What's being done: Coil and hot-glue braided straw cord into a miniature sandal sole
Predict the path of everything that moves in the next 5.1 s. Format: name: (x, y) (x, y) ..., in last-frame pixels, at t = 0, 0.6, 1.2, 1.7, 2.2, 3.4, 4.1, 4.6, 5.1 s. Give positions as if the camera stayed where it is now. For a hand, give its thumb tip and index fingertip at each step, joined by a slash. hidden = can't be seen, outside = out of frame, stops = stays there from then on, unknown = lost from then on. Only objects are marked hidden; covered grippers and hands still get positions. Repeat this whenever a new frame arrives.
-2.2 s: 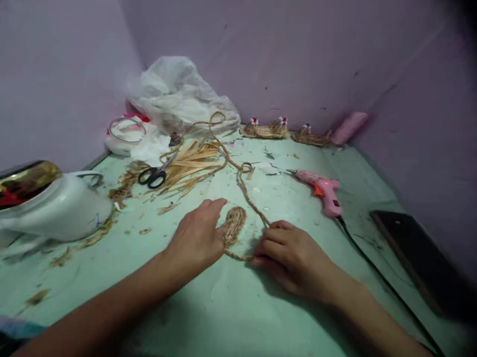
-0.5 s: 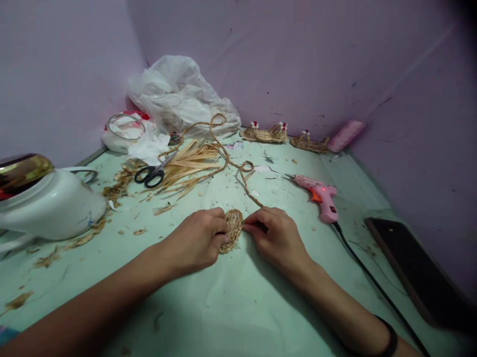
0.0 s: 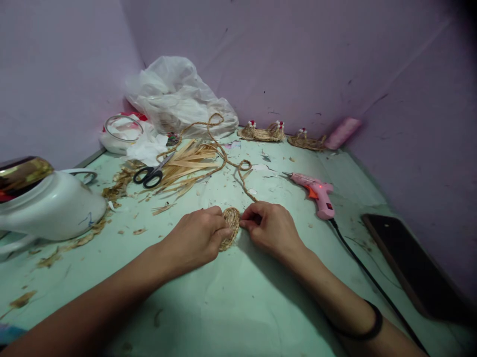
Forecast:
coiled braided straw sole: (230, 227) (230, 230) (228, 232) (232, 232) (230, 231) (241, 228) (244, 235) (218, 195) (218, 195)
pink hot glue gun: (316, 189) (316, 189) (316, 189) (316, 189) (316, 189) (316, 189) (319, 189) (309, 186) (295, 198)
left hand: (231, 231)/(221, 244) (221, 243)/(232, 229) (221, 238)/(222, 234) (231, 242)/(230, 228) (228, 237)/(232, 231) (230, 236)/(229, 235) (233, 244)/(233, 240) (216, 203)/(215, 194) (217, 202)/(217, 194)
right hand: (246, 222)/(242, 223) (250, 237)/(251, 231) (241, 240)/(237, 239) (247, 237)/(243, 231) (239, 239)/(232, 238) (344, 191)/(339, 190) (320, 202)/(318, 206) (303, 203)/(291, 209) (291, 216)/(287, 215)

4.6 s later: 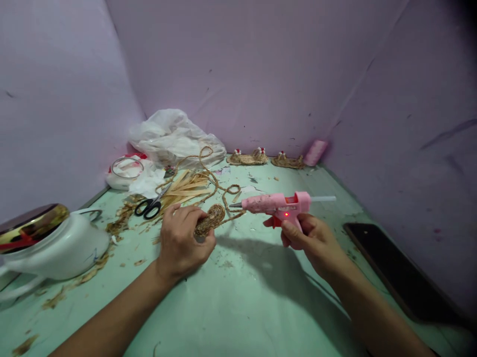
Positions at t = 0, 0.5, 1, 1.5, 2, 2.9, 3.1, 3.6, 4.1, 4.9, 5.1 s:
coiled braided straw sole: (210, 220) (210, 220) (211, 221) (211, 221) (212, 222) (219, 223) (220, 224) (225, 229) (227, 254) (228, 259) (229, 258)
pink hot glue gun: (282, 206) (274, 217) (274, 218) (275, 217) (278, 213) (281, 212) (281, 211) (282, 209) (293, 199) (299, 206) (299, 206)
left hand: (209, 227)/(208, 220) (210, 227)/(209, 219) (210, 228)/(209, 220) (210, 228)/(209, 218) (211, 229)/(210, 220) (214, 232)/(215, 222) (214, 233)/(217, 223) (216, 237)/(222, 227) (218, 262)/(223, 255) stops
right hand: (278, 222)/(272, 227) (271, 233)/(270, 232) (272, 233)/(274, 237) (273, 234)/(277, 237) (275, 228)/(283, 234) (278, 226)/(284, 233) (279, 225)/(285, 234) (281, 220)/(285, 233) (292, 207)/(294, 217) (249, 259)/(252, 260) (251, 255)/(250, 258)

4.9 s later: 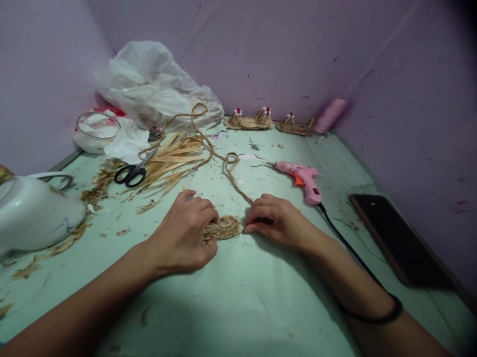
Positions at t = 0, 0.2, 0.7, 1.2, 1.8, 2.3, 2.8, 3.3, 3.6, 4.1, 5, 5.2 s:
coiled braided straw sole: (221, 229) (222, 229) (222, 228) (223, 228) (226, 232) (233, 237) (233, 238) (233, 230) (227, 232) (231, 231) (232, 231) (234, 225)
left hand: (212, 236)/(217, 228) (212, 234)/(217, 228) (212, 234)/(217, 230) (211, 234)/(216, 232) (213, 235)/(224, 234) (220, 232)/(229, 242) (221, 230)/(232, 239) (219, 233)/(232, 231) (219, 234)/(229, 230) (228, 237)/(227, 234) (230, 238)/(233, 234) (230, 237)/(234, 233)
right hand: (244, 230)/(248, 231) (246, 225)/(246, 229) (245, 215)/(241, 221) (251, 219)/(247, 223) (243, 224)/(246, 218) (250, 226)/(247, 233) (245, 226)/(247, 225) (248, 223)/(242, 226) (241, 242)/(239, 238) (243, 240)/(241, 237) (240, 238)/(233, 237) (239, 236)/(232, 233)

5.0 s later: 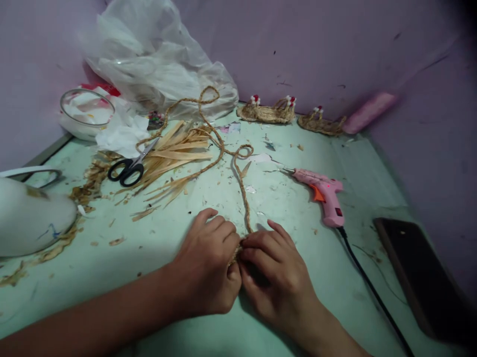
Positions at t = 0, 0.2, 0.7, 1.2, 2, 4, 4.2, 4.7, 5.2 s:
coiled braided straw sole: (237, 254) (240, 246) (240, 240) (241, 242) (231, 258) (201, 198) stops
pink hot glue gun: (323, 188) (323, 188) (323, 188) (323, 188) (323, 188) hidden (314, 184) (313, 183) (291, 210)
left hand: (234, 261)/(237, 256) (234, 261)/(239, 256) (235, 252)/(239, 249) (232, 264)/(239, 259) (203, 252)/(220, 236) (206, 215)/(198, 215) (207, 217)/(200, 215) (210, 217)/(201, 214) (207, 216)/(198, 211)
right hand: (246, 265)/(238, 263) (246, 262)/(238, 259) (244, 260)/(238, 256) (244, 262)/(235, 255) (302, 243)/(302, 241) unknown

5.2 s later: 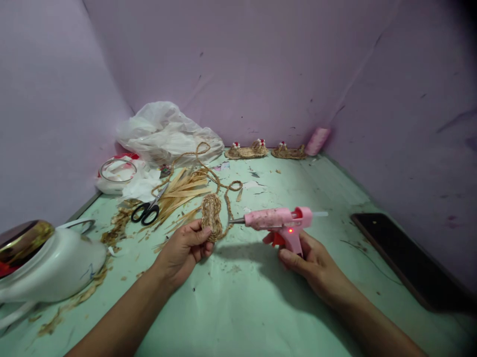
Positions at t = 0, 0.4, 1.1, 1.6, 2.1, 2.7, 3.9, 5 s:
coiled braided straw sole: (212, 216) (212, 216) (210, 221) (211, 221) (211, 221) (213, 223) (214, 224) (218, 229)
pink hot glue gun: (284, 221) (283, 225) (280, 229) (277, 234) (276, 233) (279, 231) stops
left hand: (218, 231)/(210, 230) (217, 230)/(210, 230) (213, 245)/(212, 233) (212, 246)/(212, 236) (213, 246)/(214, 235) (213, 248)/(213, 238) (212, 250)/(214, 241) (215, 255)/(219, 245)
right hand: (277, 248)/(270, 240) (280, 247)/(275, 250) (277, 248)/(267, 242) (276, 252)/(265, 246) (276, 253)/(272, 251) (277, 252)/(274, 252) (278, 249)/(281, 255) (279, 248)/(284, 254)

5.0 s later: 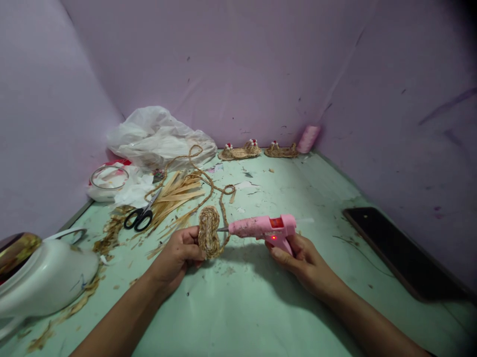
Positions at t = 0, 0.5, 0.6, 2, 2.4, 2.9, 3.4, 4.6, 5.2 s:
coiled braided straw sole: (209, 232) (211, 232) (211, 232) (210, 234) (212, 236) (215, 239) (210, 240) (229, 256) (229, 257)
pink hot glue gun: (271, 229) (276, 226) (277, 226) (276, 224) (279, 222) (279, 217) (298, 191) (293, 198) (293, 198)
left hand: (207, 258)/(211, 248) (207, 258)/(215, 247) (207, 258)/(215, 247) (209, 259)/(215, 246) (209, 261)/(214, 249) (210, 267)/(220, 251) (209, 258)/(214, 247) (222, 262)/(225, 252) (220, 262)/(225, 255)
right hand: (270, 248)/(276, 254) (272, 245)/(272, 246) (272, 245)/(271, 245) (273, 244)/(269, 243) (274, 241)/(272, 242) (274, 237)/(270, 237) (298, 197)/(305, 209) (243, 279)/(256, 272) (238, 268)/(249, 279)

